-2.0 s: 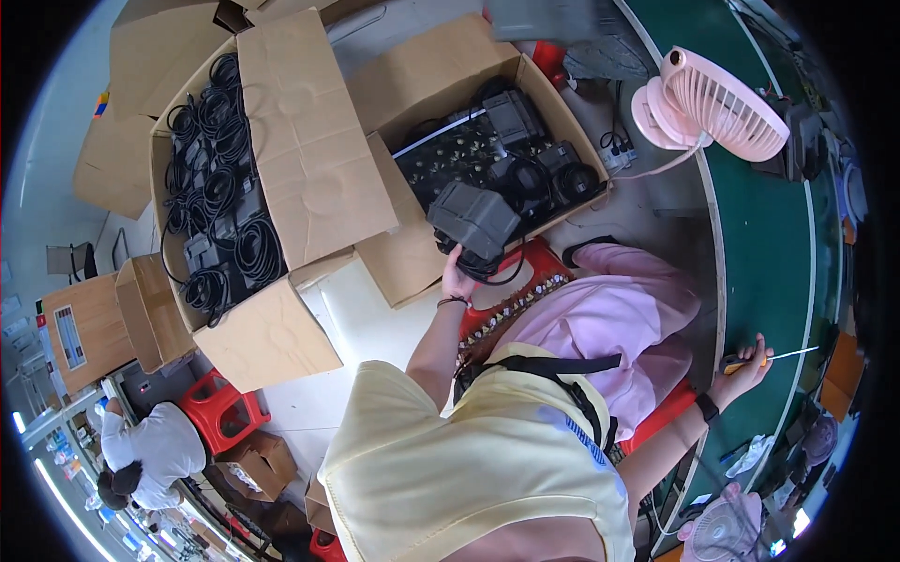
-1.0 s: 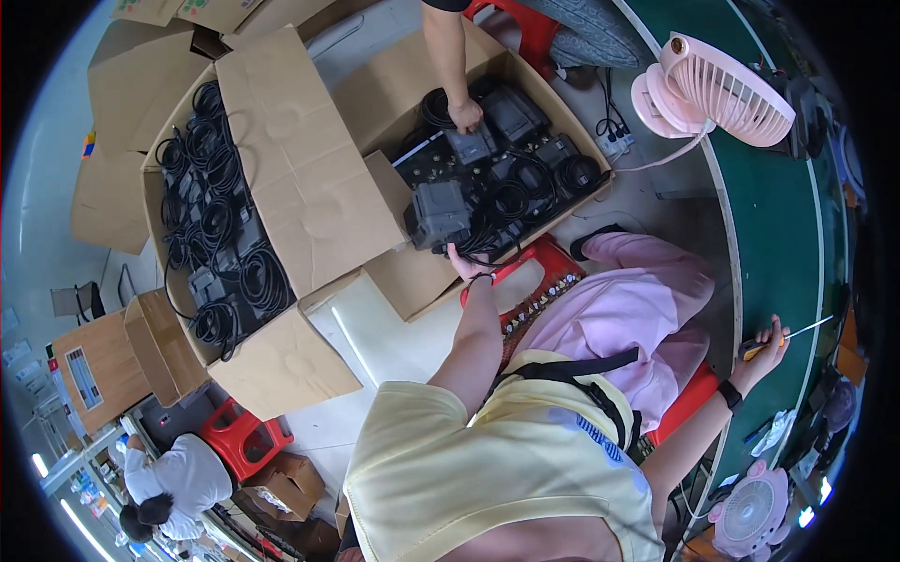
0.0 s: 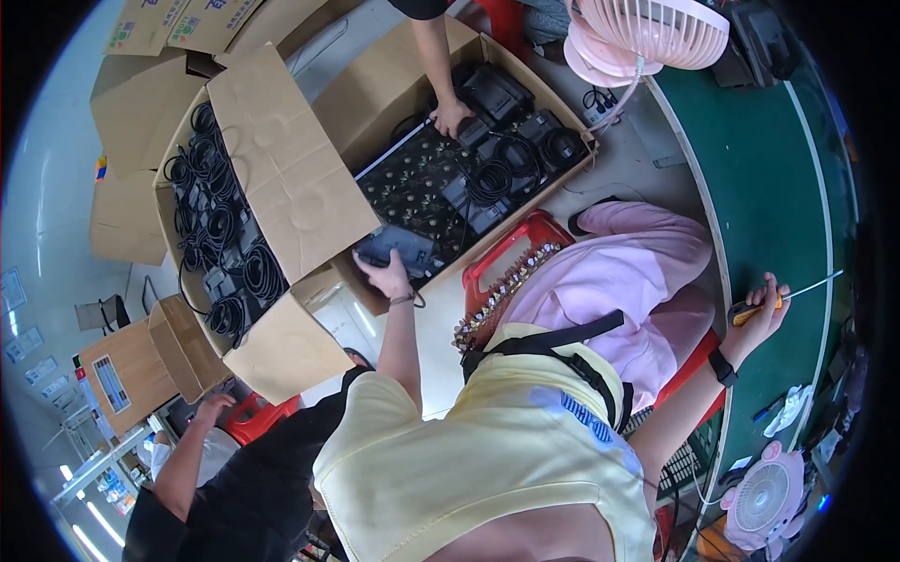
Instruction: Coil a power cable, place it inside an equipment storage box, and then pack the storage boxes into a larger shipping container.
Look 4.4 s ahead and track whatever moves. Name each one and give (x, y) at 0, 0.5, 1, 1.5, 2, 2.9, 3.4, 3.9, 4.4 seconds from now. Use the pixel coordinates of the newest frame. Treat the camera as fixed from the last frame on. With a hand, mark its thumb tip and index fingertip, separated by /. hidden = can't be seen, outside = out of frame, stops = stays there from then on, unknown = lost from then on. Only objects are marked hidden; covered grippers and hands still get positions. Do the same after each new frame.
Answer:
gray storage box with bundled cable: (399, 251) (420, 241) (417, 243) (434, 228) (437, 230) (467, 190) (471, 181) hidden hidden
orange-handled screwdriver: (775, 299) (775, 309) (779, 315) (779, 316) (781, 315) (761, 296) (753, 282) (760, 290) (771, 357)
left hand: (397, 249)/(354, 250) (441, 231)/(414, 216) (420, 254)/(392, 236) (441, 250)/(421, 225) (434, 252)/(422, 230) (457, 222)/(448, 200) (457, 210)/(458, 203) (621, 224)/(632, 231) (762, 319)/(768, 336)
right hand: (773, 282)/(777, 289) (773, 289)/(777, 296) (777, 297)/(781, 301) (780, 296)/(782, 302) (779, 297)/(782, 303) (757, 276)/(760, 282) (749, 265)/(751, 272) (759, 275)/(760, 279) (775, 341)/(774, 345)

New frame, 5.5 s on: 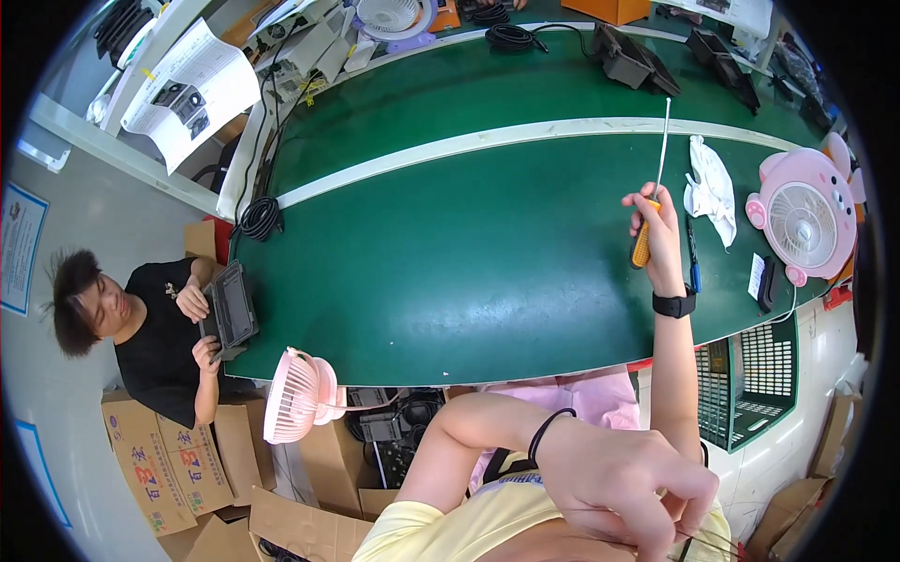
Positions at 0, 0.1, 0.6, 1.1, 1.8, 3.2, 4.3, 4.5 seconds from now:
orange-handled screwdriver: (654, 204) (645, 197) (623, 192) (599, 202) (584, 219) (581, 221) (439, 214) (448, 216)
gray storage box with hinged lid: (627, 60) (627, 60) (627, 60) (627, 60) (627, 60) (599, 71) (471, 66) (464, 73)
coiled black power cable: (509, 38) (509, 38) (509, 38) (509, 38) (509, 38) (509, 38) (465, 29) (456, 31)
left hand: (634, 557)/outside (644, 550)/outside (655, 341)/(662, 345) (580, 257)/(585, 233) (585, 269)/(593, 235) (590, 275)/(590, 244) (474, 243)/(464, 229) (480, 243)/(471, 232)
right hand: (638, 196)/(642, 194) (631, 190)/(634, 188) (608, 186)/(611, 185) (590, 204)/(593, 195) (587, 198)/(586, 192) (609, 93)/(626, 83) (456, 109)/(509, 64) (450, 117)/(509, 71)

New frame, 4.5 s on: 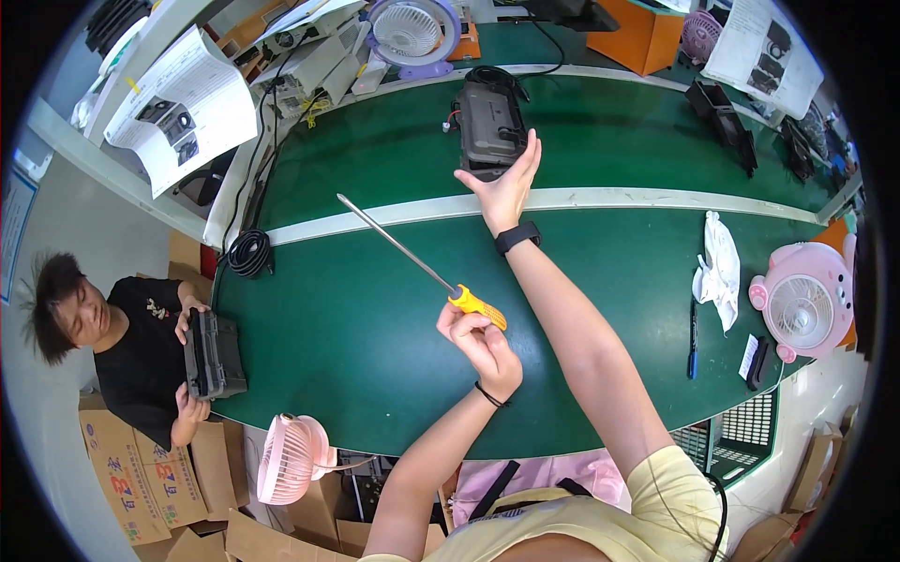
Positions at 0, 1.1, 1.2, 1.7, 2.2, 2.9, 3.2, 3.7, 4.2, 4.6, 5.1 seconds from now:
orange-handled screwdriver: (458, 295) (554, 341) (569, 358) (679, 376) (645, 372) (640, 373) (636, 366) (649, 368) (686, 382) (658, 365) (653, 302)
gray storage box with hinged lid: (491, 126) (579, 389) (583, 389) (583, 389) (554, 377) (551, 384) (550, 377) (554, 390) (558, 403) (569, 381) (566, 382)
coiled black power cable: (491, 77) hidden hidden hidden (557, 414) (415, 398) (419, 413) stops
red wire with white fuse holder: hidden hidden hidden hidden (494, 457) (494, 457) (501, 449) (493, 489) (431, 495) (529, 419) (553, 424)
left hand: (489, 326)/(482, 317) (516, 387)/(532, 365) (527, 392)/(544, 375) (550, 415)/(565, 386) (568, 362)/(570, 311) (432, 401)/(431, 386) (473, 431)/(515, 427) (489, 453)/(500, 447) (442, 461)/(458, 446) (506, 402)/(540, 375) (526, 407)/(549, 396)
right hand: (466, 170)/(538, 128) (632, 412)/(650, 325) (659, 410)/(668, 344) (674, 380)/(647, 374) (609, 387)/(625, 349) (610, 394)/(624, 384) (611, 381)/(618, 375) (616, 388)/(631, 380) (635, 404)/(661, 389) (621, 383)/(640, 377) (628, 314)/(632, 303)

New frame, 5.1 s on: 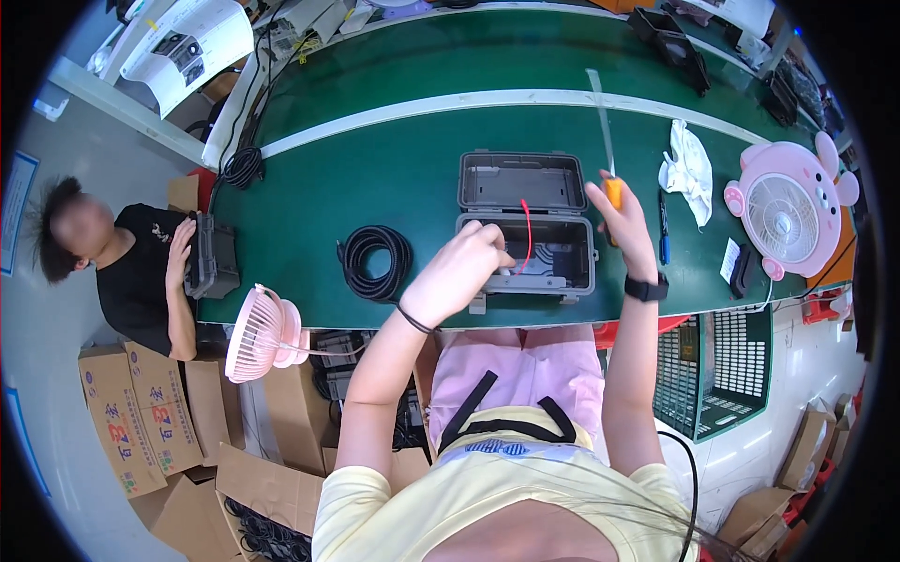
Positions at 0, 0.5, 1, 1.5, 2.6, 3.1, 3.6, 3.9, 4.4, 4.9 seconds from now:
orange-handled screwdriver: (613, 180) (625, 170) (612, 167) (614, 175) (612, 227) (610, 228) (612, 234) (613, 242) (607, 256) (602, 234)
gray storage box with hinged lid: (526, 246) (526, 246) (522, 249) (521, 248) (514, 229) (511, 226) (509, 230) (506, 235) (497, 242) (494, 232)
red wire with white fuse holder: (506, 268) (493, 242) (500, 254) (541, 267) hidden hidden hidden hidden hidden hidden
left hand: (486, 270)/(510, 261) (498, 286)/(506, 256) (512, 309)/(511, 261) (548, 319)/(540, 270) (470, 276)/(447, 254) (464, 250)/(447, 225) (462, 259)/(443, 244) (457, 275)/(443, 259) (432, 272)/(429, 268) (437, 257)/(439, 243)
right hand: (586, 186)/(593, 184) (582, 186)/(608, 183) (573, 181)/(596, 183) (574, 190)/(598, 192) (569, 240)/(603, 238) (568, 238)/(598, 235) (566, 240)/(595, 238) (564, 249)/(593, 246) (556, 264)/(583, 259) (553, 240)/(575, 235)

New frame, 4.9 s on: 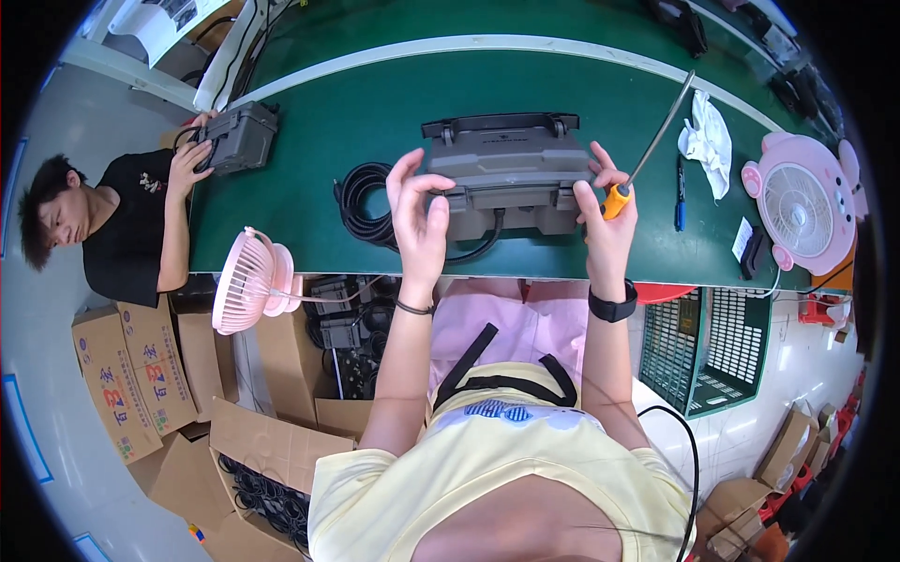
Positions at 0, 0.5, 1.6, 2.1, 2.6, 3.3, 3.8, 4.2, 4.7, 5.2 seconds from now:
orange-handled screwdriver: (622, 190) (595, 215) (614, 146) (605, 139) (591, 120) (567, 247) (557, 237) (536, 254) (551, 258) (529, 246)
gray storage box with hinged lid: (506, 176) (507, 171) (507, 160) (504, 152) (508, 145) (504, 136) stops
left hand: (443, 198)/(446, 183) (456, 189)/(427, 152) (440, 163)/(430, 123) (447, 142)/(429, 115) (486, 148)/(447, 90) (468, 88)/(477, 90) (454, 92)/(465, 94) (443, 99)/(458, 96) (443, 103)/(457, 97) (444, 110)/(457, 97)
right hand: (570, 189)/(593, 187) (553, 213)/(562, 188) (557, 158)/(581, 136) (562, 143)/(579, 129) (552, 132)/(568, 113) (575, 264)/(579, 232) (566, 267)/(555, 234) (544, 267)/(535, 230) (558, 270)/(545, 235) (537, 280)/(538, 242)

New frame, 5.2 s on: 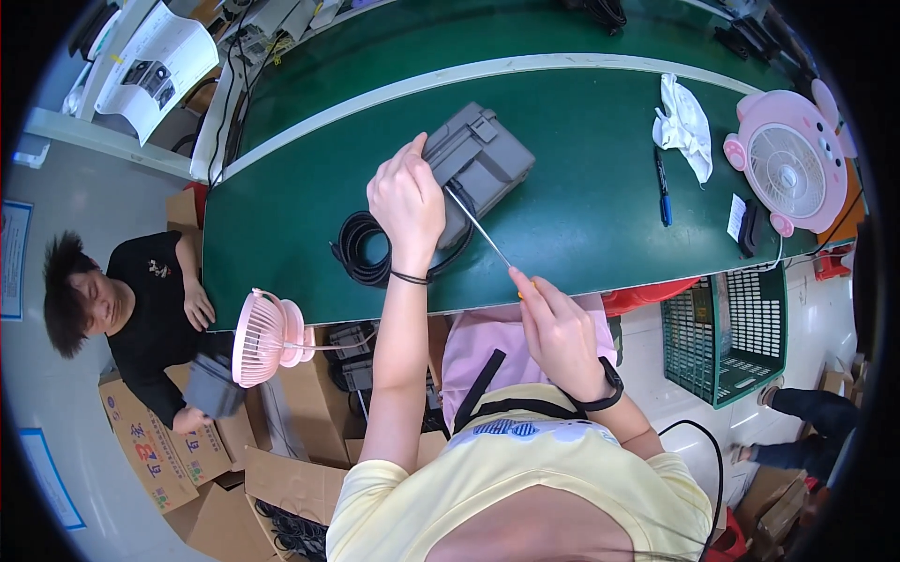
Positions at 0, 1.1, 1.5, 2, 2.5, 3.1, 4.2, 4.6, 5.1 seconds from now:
orange-handled screwdriver: (513, 273) (611, 227) (610, 226) (574, 237) (562, 216) (539, 239) (554, 228) (549, 224) (551, 238)
gray storage box with hinged lid: (472, 166) (517, 251) (520, 247) (493, 229) (515, 207) stops
coiled black power cable: (366, 247) (366, 247) (379, 244) (388, 206) (442, 206) (442, 204) (445, 198) (450, 195) (451, 191)
left hand: (411, 157)/(424, 140) (370, 277)/(369, 259) (371, 257)/(346, 255) (421, 251)/(383, 212) (496, 258)/(489, 240) (489, 257)/(489, 237) (495, 252)/(498, 244) (490, 250)/(494, 222) (489, 246)/(496, 231)
right hand: (526, 304)/(520, 268) (577, 253)/(596, 222) (583, 246)/(598, 219) (537, 258)/(562, 229) (522, 256)/(550, 218) (506, 256)/(527, 223) (509, 250)/(533, 220) (507, 249)/(536, 214) (511, 249)/(540, 229)

